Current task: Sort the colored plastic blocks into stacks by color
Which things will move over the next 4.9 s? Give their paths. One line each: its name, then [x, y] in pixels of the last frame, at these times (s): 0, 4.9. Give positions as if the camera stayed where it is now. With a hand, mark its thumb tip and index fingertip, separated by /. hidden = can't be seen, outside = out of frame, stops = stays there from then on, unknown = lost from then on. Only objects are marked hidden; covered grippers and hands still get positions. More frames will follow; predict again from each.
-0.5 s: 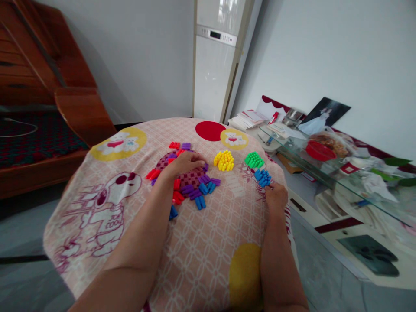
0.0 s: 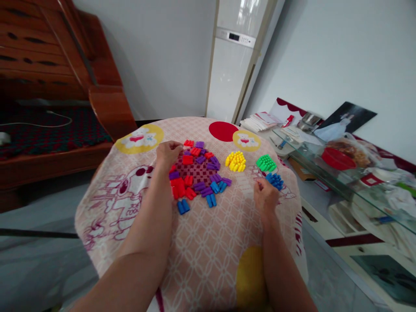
right hand: [256, 184]/[254, 182] [212, 203]/[211, 201]

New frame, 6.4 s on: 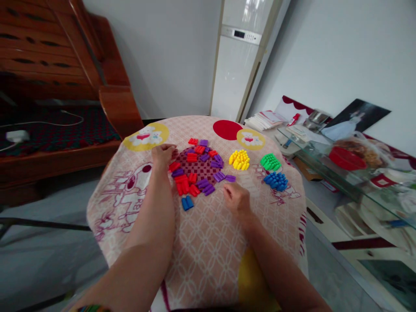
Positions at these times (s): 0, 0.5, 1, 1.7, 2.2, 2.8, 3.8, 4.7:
blue plastic block: [187, 203] [187, 203] [183, 204] [261, 186] [273, 186] hidden hidden hidden
right hand: [226, 188]/[223, 191] [186, 202]/[195, 197] [184, 208]/[185, 205] [262, 189]/[262, 191] [271, 189]/[270, 190] [250, 181]/[249, 185] [259, 164]/[257, 163] [257, 164]/[255, 161]

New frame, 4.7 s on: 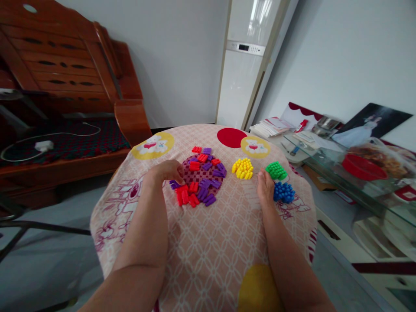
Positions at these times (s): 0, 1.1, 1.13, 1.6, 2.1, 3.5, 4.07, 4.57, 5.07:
purple plastic block: [175, 184] [246, 189] [246, 188] [253, 189] stops
purple plastic block: hidden hidden hidden hidden hidden [215, 183] [215, 183] [230, 186] [244, 189]
left hand: [180, 183]/[182, 179] [244, 191]/[246, 189] [244, 190]/[246, 188] [249, 188]/[259, 188] [237, 178]/[244, 175] [239, 186]/[244, 185] [203, 181]/[205, 177] [236, 182]/[238, 181] [241, 184]/[244, 185]

